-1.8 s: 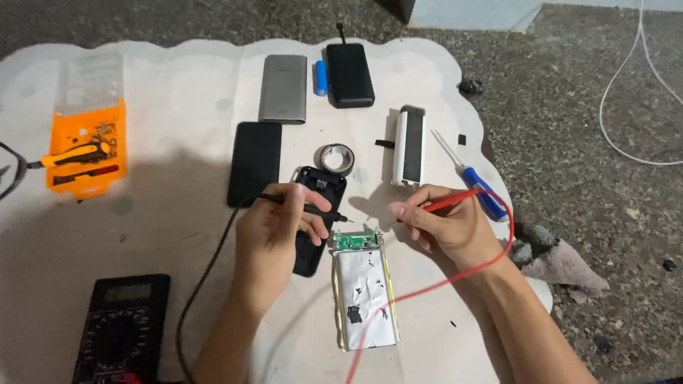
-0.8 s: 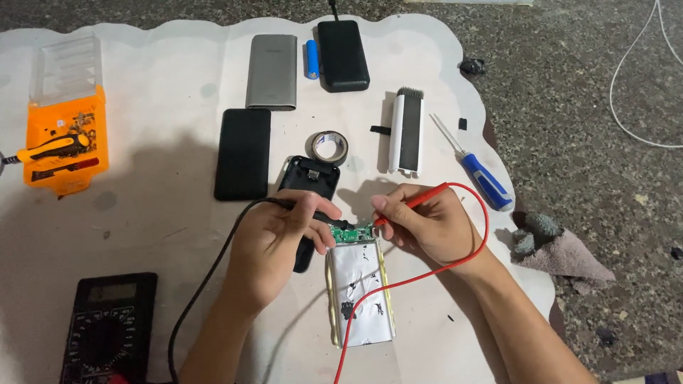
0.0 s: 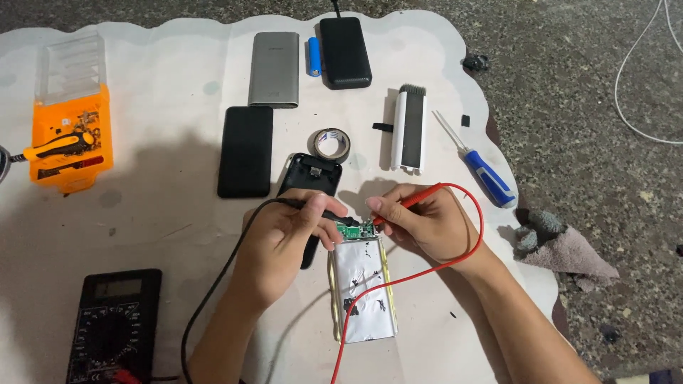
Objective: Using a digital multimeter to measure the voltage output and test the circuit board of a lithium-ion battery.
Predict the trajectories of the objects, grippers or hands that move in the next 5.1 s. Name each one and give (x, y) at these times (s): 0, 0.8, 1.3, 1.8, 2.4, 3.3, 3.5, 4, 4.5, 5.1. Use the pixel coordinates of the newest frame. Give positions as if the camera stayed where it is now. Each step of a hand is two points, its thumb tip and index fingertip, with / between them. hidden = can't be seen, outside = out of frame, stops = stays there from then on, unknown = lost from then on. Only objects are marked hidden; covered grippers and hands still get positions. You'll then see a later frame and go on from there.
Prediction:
red multimeter probe: (410, 202) (417, 197) (411, 202) (409, 206) (406, 205) (409, 203) (412, 199) (422, 191) (418, 195) (416, 195)
black multimeter probe: (318, 212) (319, 213) (316, 212) (317, 213) (316, 213) (321, 217) (318, 213) (319, 212) (334, 220) (324, 215)
left hand: (321, 195)/(342, 216) (320, 194)/(340, 216) (319, 192)/(336, 217) (322, 192)/(339, 217) (322, 193)/(337, 213) (331, 203)/(344, 226) (322, 195)/(339, 214) (321, 194)/(340, 212) (347, 216)/(352, 210) (340, 209)/(344, 211)
right hand: (373, 206)/(371, 219) (375, 199)/(374, 219) (374, 209)/(372, 223) (371, 216)/(368, 225) (368, 212)/(368, 224) (369, 209)/(367, 226) (376, 204)/(373, 222) (390, 187)/(387, 215) (382, 192)/(386, 220) (376, 191)/(378, 219)

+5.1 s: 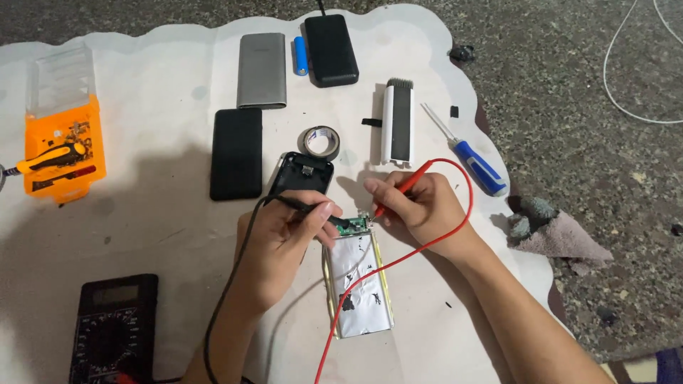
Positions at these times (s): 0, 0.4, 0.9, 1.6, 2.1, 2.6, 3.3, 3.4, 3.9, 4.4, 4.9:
red multimeter probe: (404, 187) (404, 187) (399, 187) (404, 183) (395, 197) (400, 193) (409, 188) (410, 188) (402, 202) (409, 192) (411, 198)
black multimeter probe: (313, 210) (313, 211) (317, 211) (257, 198) (266, 199) (268, 195) (282, 202) (282, 201) (280, 200) (283, 201) (298, 208)
left hand: (328, 204)/(333, 206) (326, 206)/(331, 204) (327, 206)/(334, 203) (245, 177)/(264, 175) (279, 192)/(286, 179) (281, 189)/(284, 176) (293, 194)/(293, 184) (294, 194)/(294, 184) (293, 193)/(294, 184) (297, 193)/(295, 185) (313, 199)/(311, 198)
right hand: (365, 185)/(369, 212) (368, 184)/(369, 206) (362, 185)/(364, 205) (367, 177)/(366, 199) (345, 204)/(356, 208) (360, 180)/(363, 199) (372, 174)/(380, 202) (370, 172)/(379, 201) (363, 189)/(377, 213) (378, 170)/(384, 202) (372, 177)/(386, 211)

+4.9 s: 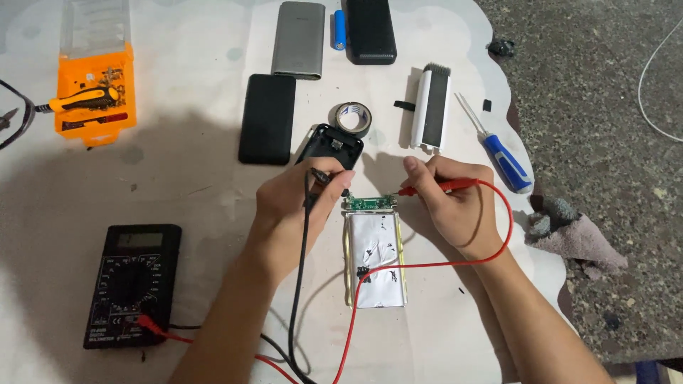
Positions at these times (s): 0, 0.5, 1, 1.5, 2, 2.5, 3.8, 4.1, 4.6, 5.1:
red multimeter probe: (440, 186) (432, 187) (429, 193) (430, 189) (428, 187) (430, 186) (433, 185) (431, 183) (433, 185) (424, 186)
black multimeter probe: (329, 181) (328, 178) (327, 180) (337, 184) (347, 186) (348, 187) (347, 187) (341, 185) (335, 186) (336, 179)
left hand: (345, 174)/(342, 173) (346, 170)/(338, 170) (345, 168)/(338, 177) (360, 179)/(351, 185) (363, 171)/(363, 198) (366, 177)/(361, 201) (364, 185)/(365, 185) (361, 185)/(360, 181) (354, 176)/(353, 177) (344, 166)/(350, 172)
right hand: (404, 161)/(412, 196) (397, 164)/(408, 201) (390, 179)/(402, 210) (391, 176)/(402, 207) (390, 172)/(398, 202) (393, 172)/(399, 202) (395, 166)/(410, 200) (393, 168)/(404, 199) (399, 164)/(403, 195) (387, 170)/(395, 202)

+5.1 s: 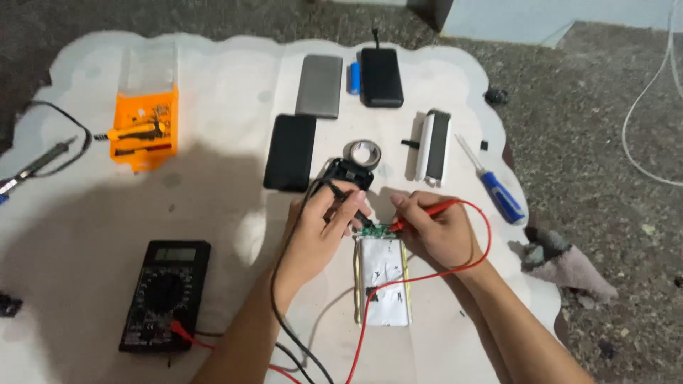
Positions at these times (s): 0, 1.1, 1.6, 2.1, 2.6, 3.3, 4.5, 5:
black multimeter probe: (349, 204) (361, 185) stops
left hand: (356, 193)/(361, 198) (376, 204)/(368, 197) stops

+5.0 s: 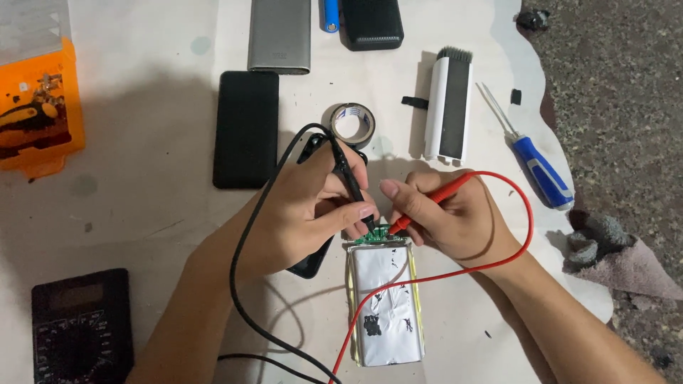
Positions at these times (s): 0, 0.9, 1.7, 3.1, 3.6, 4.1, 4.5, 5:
right hand: (389, 187)/(395, 228) (390, 186)/(400, 229) (393, 184)/(402, 228) (390, 191)/(407, 239) (391, 191)/(408, 239) (397, 181)/(415, 231) (398, 179)/(411, 229) (400, 178)/(406, 225)

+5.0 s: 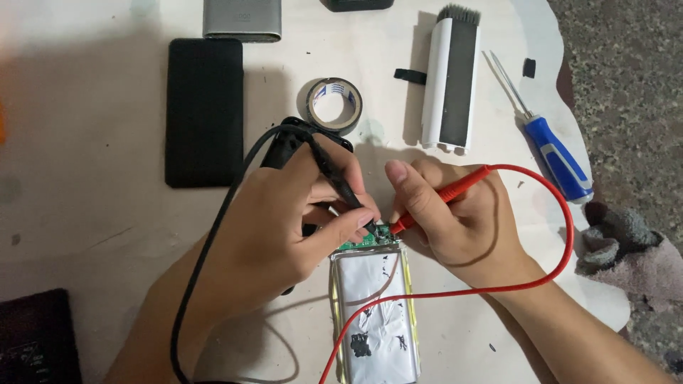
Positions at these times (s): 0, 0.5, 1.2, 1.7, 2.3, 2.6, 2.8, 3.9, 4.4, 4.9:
red multimeter probe: (441, 196) (440, 199) (444, 199) (443, 202) (458, 187) (455, 189) (453, 189) (459, 211) (463, 262) (502, 173)
black multimeter probe: (341, 185) (338, 183) (135, 335) outside (132, 339) (220, 274) (242, 312) (211, 290) outside (252, 246)
black digital multimeter: (36, 350) (36, 350) (36, 350) (64, 325) (288, 170) (291, 182) (288, 195) (282, 145) stops
left hand: (370, 215)/(355, 195) (369, 214)/(353, 189) (154, 251)/(141, 249) outside (331, 251)/(224, 209) (338, 297)/(260, 265) (348, 330)/(265, 274) (224, 290)/(222, 260) outside (351, 204)/(383, 166)
right hand: (394, 169)/(401, 224) (391, 174)/(400, 225) (393, 170)/(400, 235) (394, 172)/(399, 232) (413, 159)/(410, 213) (411, 156)/(422, 220) (405, 160)/(442, 218) (430, 173)/(382, 221) (425, 253)/(350, 223) (474, 123)/(419, 184)

